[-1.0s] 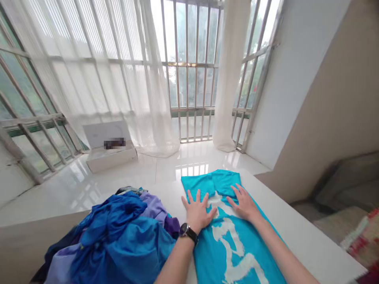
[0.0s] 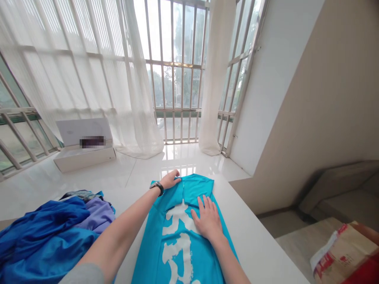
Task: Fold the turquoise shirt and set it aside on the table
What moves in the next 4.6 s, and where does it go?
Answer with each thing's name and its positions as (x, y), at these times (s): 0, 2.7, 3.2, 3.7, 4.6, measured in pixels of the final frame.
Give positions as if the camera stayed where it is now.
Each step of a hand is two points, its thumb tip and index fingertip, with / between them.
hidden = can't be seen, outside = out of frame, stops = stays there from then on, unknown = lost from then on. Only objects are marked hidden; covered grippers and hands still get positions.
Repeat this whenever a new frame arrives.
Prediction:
turquoise shirt: (185, 235) (185, 271) outside outside (181, 276)

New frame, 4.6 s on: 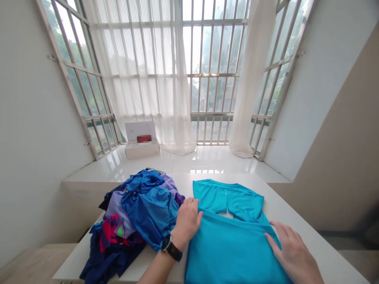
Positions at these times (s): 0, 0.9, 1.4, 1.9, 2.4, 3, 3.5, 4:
turquoise shirt: (231, 233) (219, 215) (219, 214) (220, 216) (218, 212) stops
left hand: (204, 215)/(202, 205) (211, 211)/(205, 195) (211, 210)/(204, 195) unknown
right hand: (263, 232)/(264, 224) (227, 215)/(231, 202) stops

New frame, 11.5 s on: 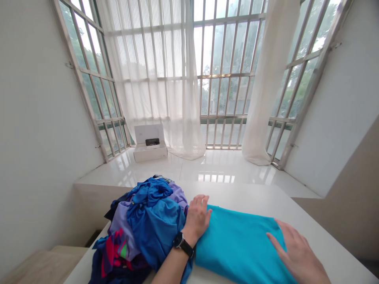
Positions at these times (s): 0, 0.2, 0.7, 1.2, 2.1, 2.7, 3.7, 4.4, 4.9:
turquoise shirt: (240, 243) (244, 242) (248, 233) (248, 229) (234, 224) (235, 224) (236, 225) (235, 226) (237, 223)
left hand: (210, 211)/(211, 199) (224, 230)/(223, 217) (231, 241)/(225, 228) (233, 244)/(234, 230) (226, 238)/(228, 224) (231, 263)/(228, 243) (221, 222)/(222, 220) (226, 272)/(227, 266) (230, 265)/(231, 261)
right hand: (267, 233)/(270, 221) (247, 252)/(253, 232) (257, 230)/(254, 211) unknown

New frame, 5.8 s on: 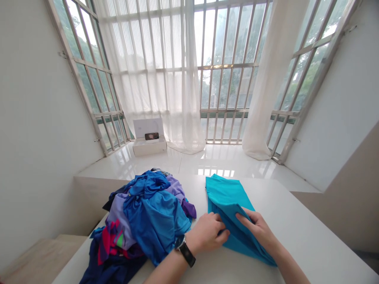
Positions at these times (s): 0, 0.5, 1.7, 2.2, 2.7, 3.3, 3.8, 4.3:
turquoise shirt: (234, 215) (232, 212) (256, 231) (256, 242) (250, 237) (239, 227) (230, 227) (229, 230)
left hand: (229, 235)/(222, 238) (220, 237)/(217, 231) (223, 235)/(228, 227) outside/(237, 238) (228, 230)/(220, 224) (218, 216)/(224, 214) (252, 275)/(247, 246) (242, 272)/(231, 248)
right hand: (236, 213)/(239, 223) (224, 241)/(217, 230) (263, 265)/(249, 243) unknown

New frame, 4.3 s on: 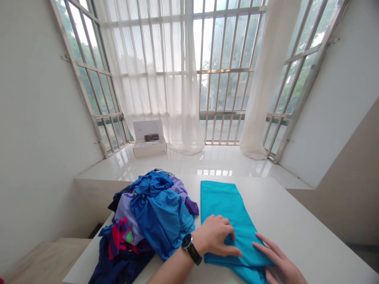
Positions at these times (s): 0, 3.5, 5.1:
turquoise shirt: (230, 225) (226, 224) (236, 242)
left hand: (243, 261)/(232, 241) (255, 283)/(252, 241) outside/(233, 283)
right hand: (264, 263)/(252, 246) (246, 258)/(246, 238) unknown

